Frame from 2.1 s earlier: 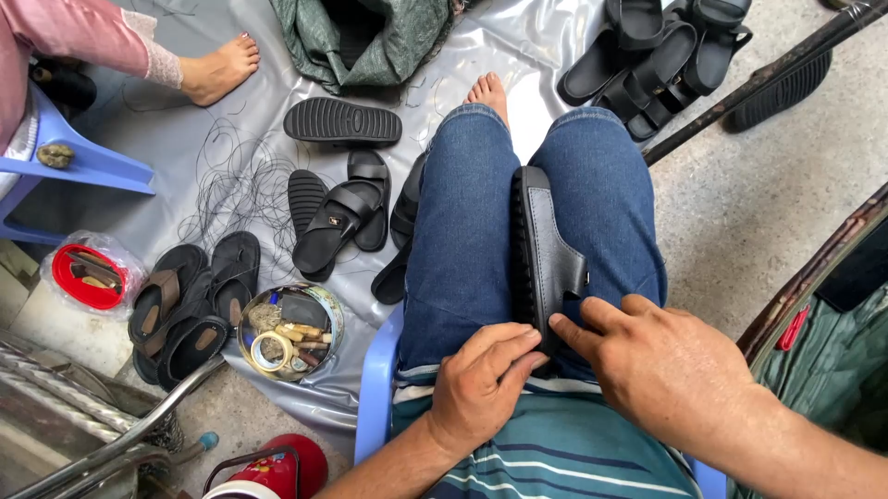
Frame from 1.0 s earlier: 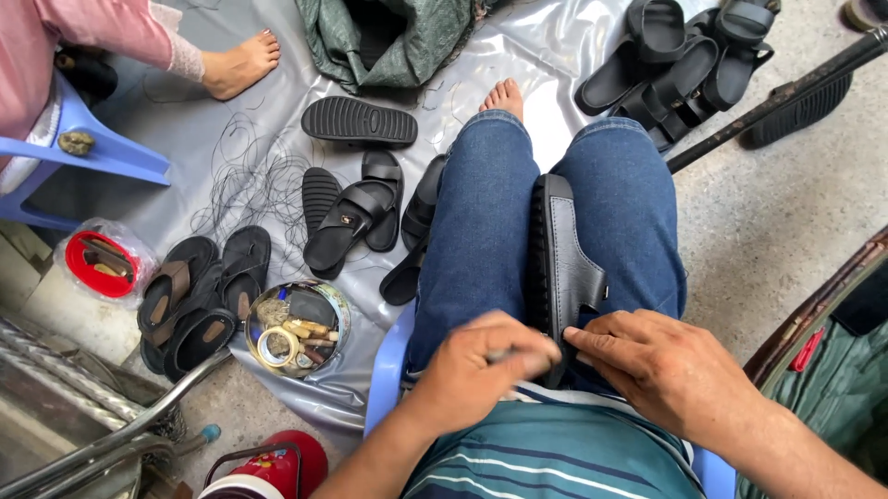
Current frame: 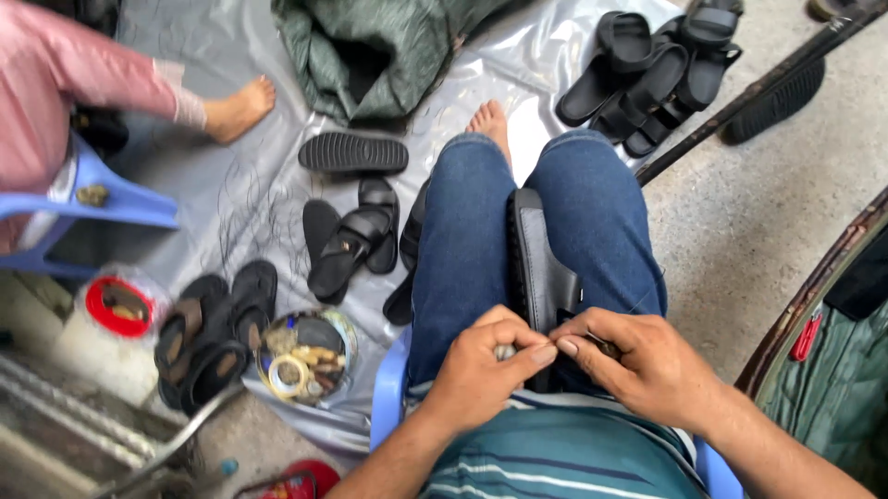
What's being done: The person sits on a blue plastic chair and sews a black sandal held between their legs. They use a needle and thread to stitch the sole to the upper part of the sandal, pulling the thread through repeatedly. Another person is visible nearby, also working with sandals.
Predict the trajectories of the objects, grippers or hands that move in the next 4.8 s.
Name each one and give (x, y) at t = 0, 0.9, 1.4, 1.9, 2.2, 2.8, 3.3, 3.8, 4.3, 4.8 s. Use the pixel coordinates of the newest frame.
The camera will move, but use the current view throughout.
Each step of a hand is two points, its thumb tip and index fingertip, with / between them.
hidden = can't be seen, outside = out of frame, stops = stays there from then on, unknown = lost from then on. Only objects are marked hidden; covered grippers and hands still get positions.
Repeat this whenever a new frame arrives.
stitching awl needle: (594, 342) (570, 345) (577, 329) (542, 333) (541, 330) (544, 330) (536, 331) (536, 341) (553, 350) (569, 358)
black sewing thread: (552, 340) (518, 338) (500, 337) hidden hidden hidden hidden hidden (594, 341) (549, 385)
left hand: (550, 351)/(548, 351) (502, 376)/(518, 379) (506, 355)/(518, 321) (472, 331)/(466, 316) (538, 368)/(520, 339) (534, 366)/(529, 343) (489, 366)/(499, 359) (519, 350)/(513, 328) (580, 379)/(580, 338) (536, 386)/(540, 376)
right hand: (563, 345)/(552, 346) (568, 344)/(562, 334) (557, 324)/(550, 318) (586, 345)/(536, 327) (591, 344)/(539, 326) (580, 340)/(543, 330) (572, 350)/(556, 329) (574, 368)/(553, 339) (666, 364)/(606, 320) (557, 379)/(577, 387)

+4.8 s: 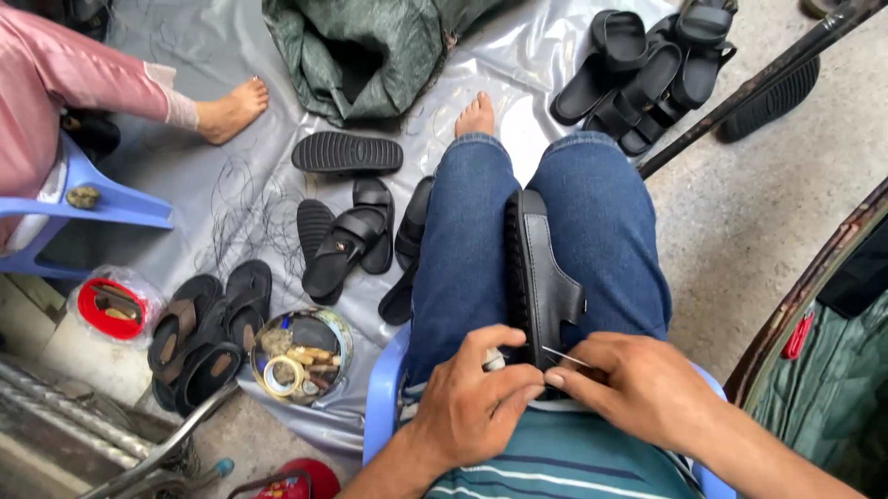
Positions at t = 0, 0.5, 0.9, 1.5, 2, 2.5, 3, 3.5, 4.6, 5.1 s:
stitching awl needle: (566, 356) (568, 343) (569, 330) (560, 330) (543, 329) (534, 330) (526, 331) hidden hidden hidden
left hand: (532, 386)/(536, 376) (499, 365)/(512, 332) (500, 404)/(512, 363) (375, 299)/(388, 318) (541, 366)/(518, 338) (536, 360)/(526, 342) (538, 361)/(526, 342) (537, 369)/(519, 343) (511, 360)/(539, 311) (571, 365)/(564, 309)
right hand: (554, 378)/(574, 385) (584, 363)/(572, 315) (557, 333)/(555, 326) (596, 348)/(549, 319) (593, 342)/(539, 324) (588, 366)/(550, 324) (564, 346)/(544, 324) (586, 352)/(542, 324) (575, 355)/(547, 326) (642, 352)/(582, 312)

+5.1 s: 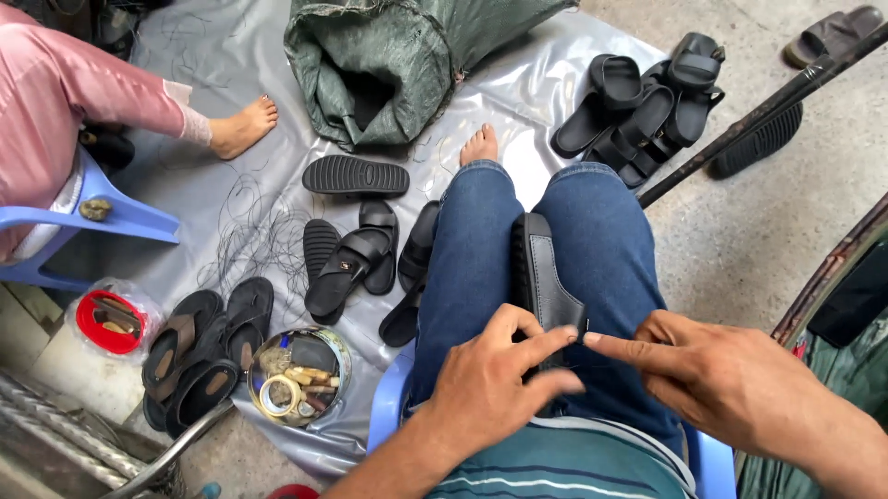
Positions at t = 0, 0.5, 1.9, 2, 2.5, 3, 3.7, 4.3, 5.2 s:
stitching awl needle: hidden (606, 350) (601, 337) (603, 337) (579, 330) (575, 342) (550, 343) (531, 344) (587, 347)
black sewing thread: hidden (572, 342) (585, 366) (575, 357) hidden hidden hidden hidden hidden
left hand: (578, 385)/(570, 331) (530, 365)/(543, 323) (498, 379)/(512, 358) (501, 386)/(517, 381) (522, 377)/(525, 337) (381, 315)/(374, 305) (541, 378)/(527, 349) (547, 380)/(533, 351) (509, 373)/(550, 326)
right hand: (645, 376)/(587, 335) (585, 363)/(577, 352) (598, 345)/(591, 321) (603, 342)/(594, 333) (569, 321)/(552, 309) (622, 362)/(574, 334) (593, 359)/(549, 334) (569, 351)/(546, 337) (575, 364)/(548, 334)

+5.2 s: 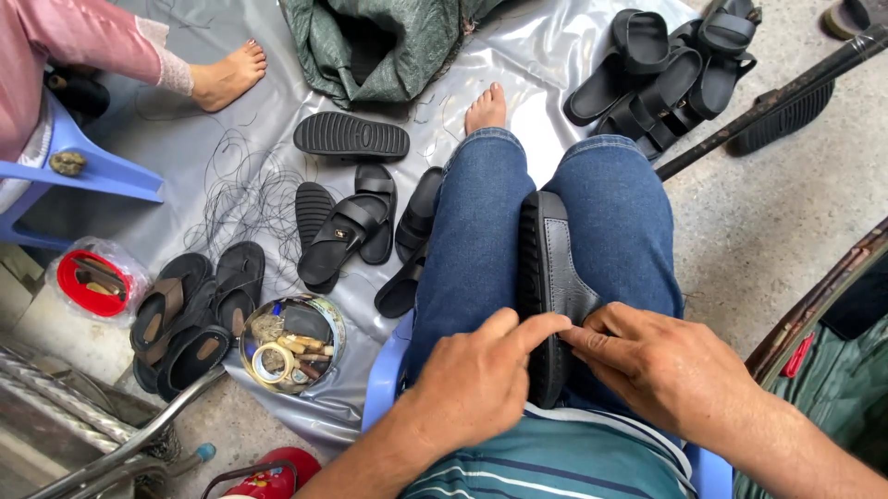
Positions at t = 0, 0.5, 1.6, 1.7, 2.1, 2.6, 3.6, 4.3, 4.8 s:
stitching awl needle: (602, 343) (636, 346) (599, 330) (598, 333) (597, 345) (595, 361) (585, 327) (601, 317) (559, 327)
black sewing thread: hidden (588, 352) (563, 332) (566, 341) (557, 348) (568, 368) hidden hidden hidden
left hand: (517, 367)/(563, 320) (563, 355)/(569, 349) (549, 332)/(549, 339) (548, 339)/(549, 338) (539, 349)/(539, 345) (556, 376)/(557, 368) (506, 476)/(519, 494) (395, 297)/(408, 332) (558, 373)/(536, 335)
right hand: (587, 360)/(560, 326) (632, 376)/(601, 297) (578, 343)/(576, 350) (582, 358)/(591, 373) (578, 371)/(581, 382) (585, 353)/(591, 349) (579, 322)/(579, 316) (623, 353)/(590, 308) (612, 344)/(560, 322)

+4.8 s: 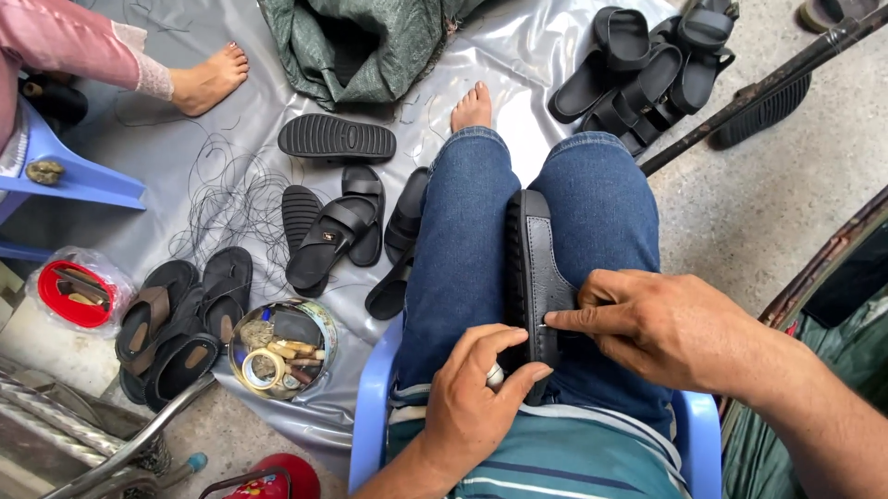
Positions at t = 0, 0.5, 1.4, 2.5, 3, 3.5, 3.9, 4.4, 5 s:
stitching awl needle: (545, 323) (538, 322) (527, 321) hidden (524, 322) (570, 324) (607, 326) (556, 338) (573, 324)
black sewing thread: hidden hidden hidden hidden hidden hidden (575, 326) (546, 366) hidden
left hand: (545, 369)/(522, 332) (546, 365)/(538, 336) (517, 376)/(523, 371) (531, 355)/(517, 348) (518, 341)/(499, 327) (508, 342)/(551, 301) (551, 329)/(560, 319) (537, 378)/(539, 368) (494, 354)/(504, 338)
right hand: (597, 338)/(546, 318) (581, 342)/(554, 313) (575, 344)/(549, 314) (579, 338)/(549, 315) (565, 336)/(549, 318) (607, 361)/(552, 312) (638, 342)/(590, 285) (555, 350)/(581, 353) (579, 326)/(580, 315)

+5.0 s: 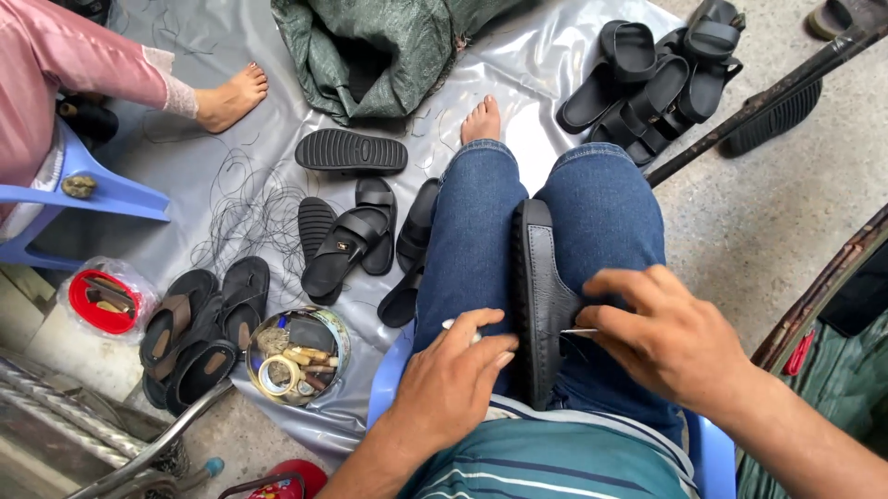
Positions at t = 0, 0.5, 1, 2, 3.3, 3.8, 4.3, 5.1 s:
stitching awl needle: (579, 330) (579, 318) (550, 323) hidden hidden hidden (536, 327) hidden
left hand: (501, 359)/(511, 344) (523, 360)/(526, 319) (397, 297)/(404, 284) (550, 362)/(537, 336) (539, 368)/(524, 341) (549, 369)/(536, 343) (542, 363)/(538, 337) (506, 355)/(557, 306)
right hand: (584, 332)/(585, 321) (566, 322)/(560, 313) (602, 341)/(553, 320) (611, 353)/(565, 322) (596, 356)/(554, 329) (610, 364)/(565, 327) (575, 349)/(561, 326) (593, 366)/(561, 324)

